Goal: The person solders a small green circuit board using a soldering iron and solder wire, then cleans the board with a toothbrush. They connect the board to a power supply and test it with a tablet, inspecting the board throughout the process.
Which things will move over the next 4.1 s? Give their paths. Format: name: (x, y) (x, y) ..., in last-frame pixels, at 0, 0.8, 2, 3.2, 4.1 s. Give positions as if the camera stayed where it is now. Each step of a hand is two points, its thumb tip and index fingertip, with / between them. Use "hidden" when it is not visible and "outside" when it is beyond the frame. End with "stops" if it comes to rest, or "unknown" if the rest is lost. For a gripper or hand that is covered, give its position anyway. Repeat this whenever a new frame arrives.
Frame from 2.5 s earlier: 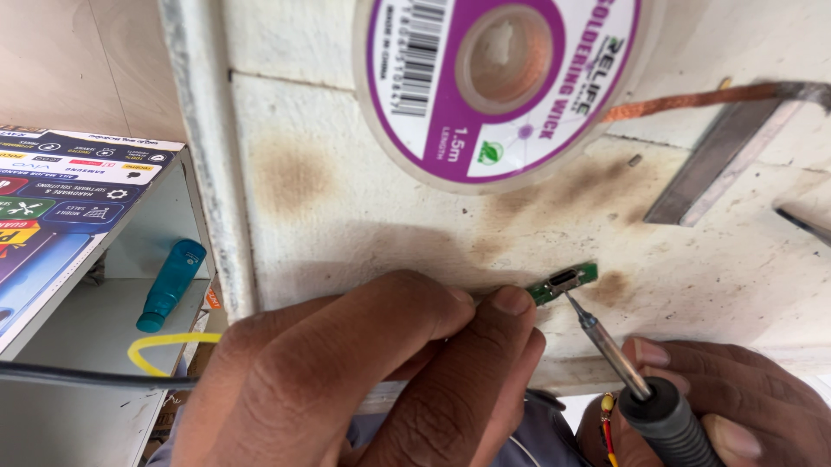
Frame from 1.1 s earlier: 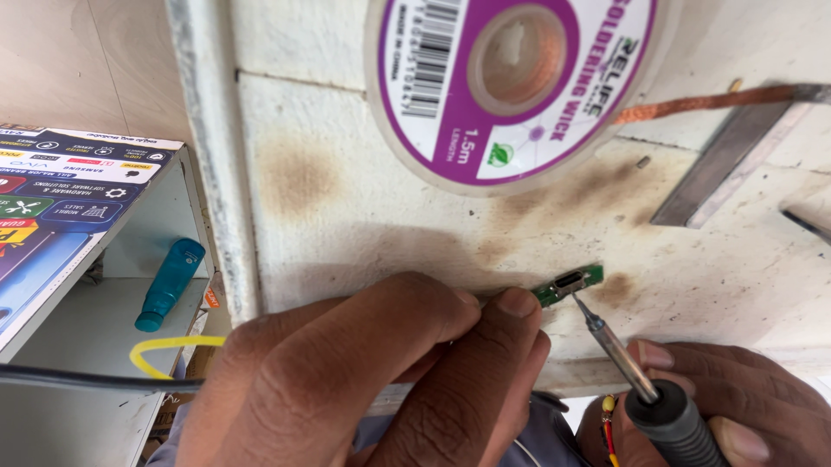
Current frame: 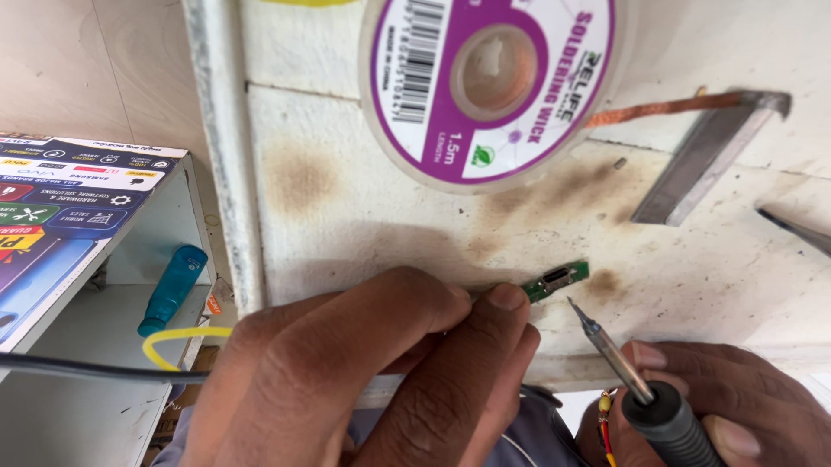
small green circuit board: (551, 282) (521, 305) (506, 307) stops
soldering iron: (656, 410) outside outside outside outside
purple and white toothbrush: hidden hidden outside (447, 462) outside
left hand: (536, 332)/(533, 291) (497, 466)/outside outside outside outside
right hand: (724, 402)/(665, 362) outside/(700, 430) outside/(714, 440) outside/(726, 419) (783, 453)/(696, 369)

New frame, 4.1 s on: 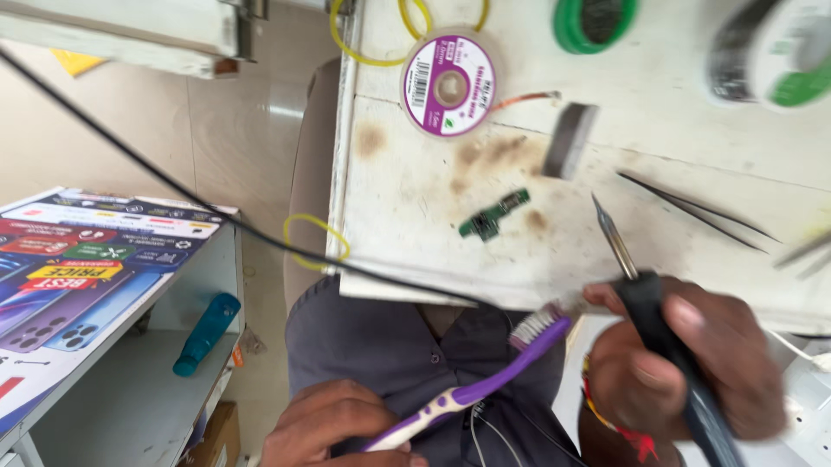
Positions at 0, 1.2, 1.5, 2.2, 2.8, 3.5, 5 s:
soldering iron: (662, 337) outside outside outside outside (752, 448) hidden
purple and white toothbrush: (448, 402) outside outside outside outside outside outside
yellow rubber band: (316, 243) (316, 243) (325, 225) (462, 76) stops
left hand: outside/(411, 450) outside outside outside outside outside unknown
right hand: (649, 309)/(605, 280) (360, 440)/(369, 454) (318, 240)/(356, 242) (583, 223)/(586, 241) (527, 434)/outside (724, 393)/(800, 384) outside

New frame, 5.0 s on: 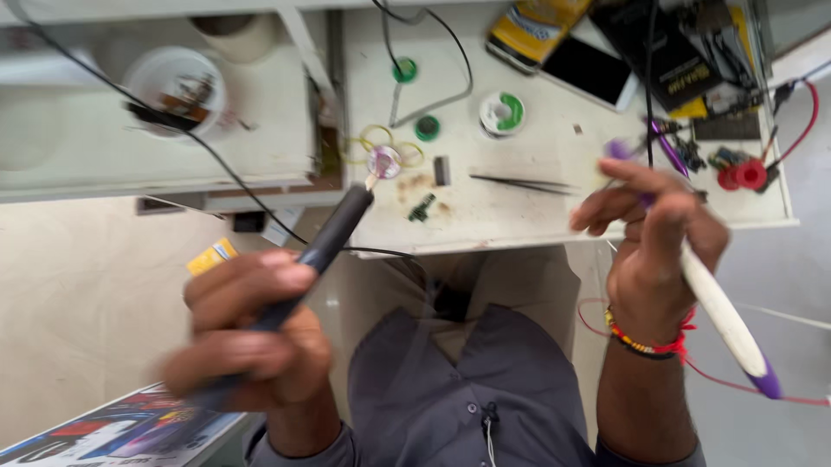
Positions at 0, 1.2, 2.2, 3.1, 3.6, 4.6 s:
soldering iron: (296, 279) (432, 195) (379, 245) (373, 246) (370, 247) (384, 242)
purple and white toothbrush: (695, 266) (574, 283) (569, 278) (575, 278) (575, 281) (565, 296)
left hand: (272, 347)/(235, 330) (438, 238)/(424, 210) (463, 227)/(442, 215) (451, 219)/(438, 210) (455, 217)/(438, 206) (454, 210)/(436, 201)
right hand: (678, 215)/(609, 183) (570, 291)/(568, 270) (546, 268)/(559, 259) (555, 271)/(564, 251) (554, 274)/(563, 252) (553, 296)/(578, 288)

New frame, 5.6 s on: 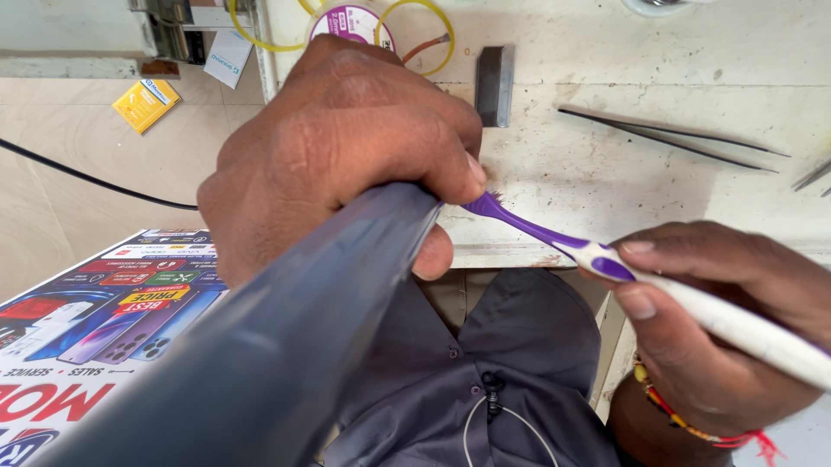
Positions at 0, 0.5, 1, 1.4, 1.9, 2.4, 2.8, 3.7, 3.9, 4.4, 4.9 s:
soldering iron: (305, 311) (232, 267) (201, 139) (200, 139) (201, 145) (197, 127) (184, 140) (171, 141) (163, 135) (108, 176) (138, 150)
purple and white toothbrush: (617, 266) (716, 231) (671, 191) (606, 175) (658, 203) (596, 179) (602, 195) (583, 175) (663, 226) (698, 220) (679, 212)
left hand: (483, 239)/(448, 182) (462, 233)/(427, 185) (391, 239)/(400, 150) (401, 233)/(403, 152) (400, 221)/(404, 157) (421, 208)/(398, 169) (411, 211)/(403, 151) (378, 238)/(393, 162) (390, 216)/(382, 157) (188, 258)/(209, 107) (208, 226)/(197, 96)
right hand: (633, 269)/(655, 246) outside/(793, 273) (770, 222)/(763, 211) (686, 174)/(684, 164) (760, 207)/(743, 206) (699, 212)/(698, 202) (705, 220)/(705, 203) (670, 215)/(683, 193) (771, 247)/(749, 239) (793, 277)/(755, 269) (783, 263)/(753, 256)

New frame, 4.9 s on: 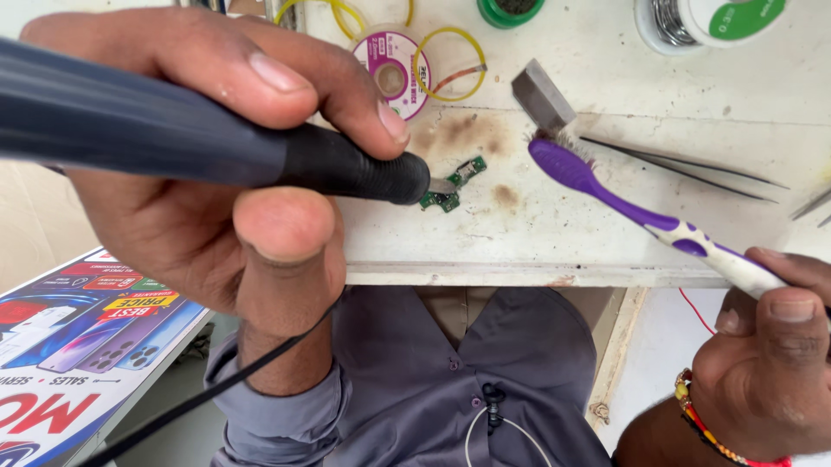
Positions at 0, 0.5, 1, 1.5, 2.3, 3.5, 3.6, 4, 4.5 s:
soldering iron: (208, 143) (233, 180) (447, 165) (464, 153) outside outside outside outside hidden
purple and white toothbrush: (686, 241) (674, 262) (727, 295) (736, 280) (663, 205) (647, 246) (549, 197) outside (120, 162)
left hand: (281, 230)/(263, 89) (292, 168)/(272, 85) (353, 132)/(330, 86) (368, 118)/(343, 81) (93, 444)/(51, 409) outside outside outside outside
right hand: (785, 300)/(753, 290) (791, 291)/(769, 281) (781, 279)/(767, 270) (758, 266)/(755, 255) (725, 278)/(742, 266) (786, 344)/(767, 302) (662, 325)/(664, 276) (156, 155)/outside outside

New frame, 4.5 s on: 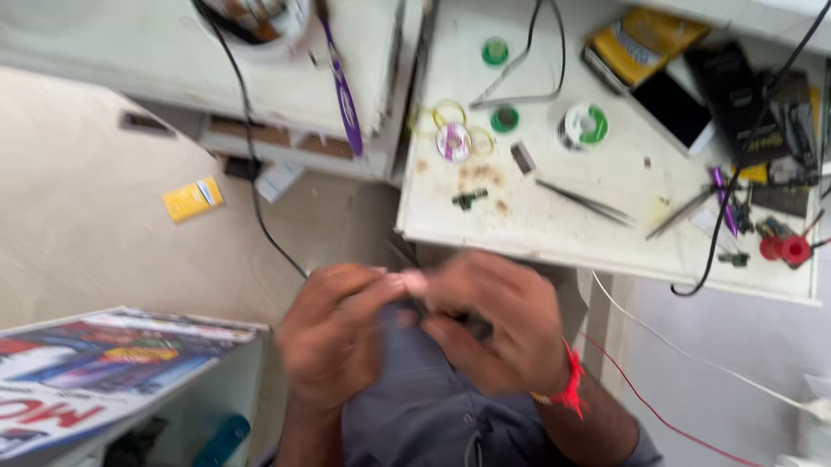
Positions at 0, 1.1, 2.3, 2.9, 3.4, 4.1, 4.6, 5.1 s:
small green circuit board: (470, 198) (499, 193) (502, 203) (500, 203) (498, 204) (496, 204) (495, 200) hidden
soldering iron: hidden (600, 296) (569, 303) (565, 300) (563, 299) (564, 299) (572, 304) (560, 304)
left hand: (390, 304)/(394, 282) (489, 223)/(481, 200) (488, 217)/(478, 207) (488, 218)/(477, 208) (487, 218)/(478, 205) stops
right hand: (444, 326)/(434, 288) (571, 261)/(599, 258) (532, 266)/(557, 259) (523, 262)/(552, 255) (525, 261)/(555, 254) (527, 263)/(555, 254) (551, 274)/(575, 262) (524, 275)/(551, 259)

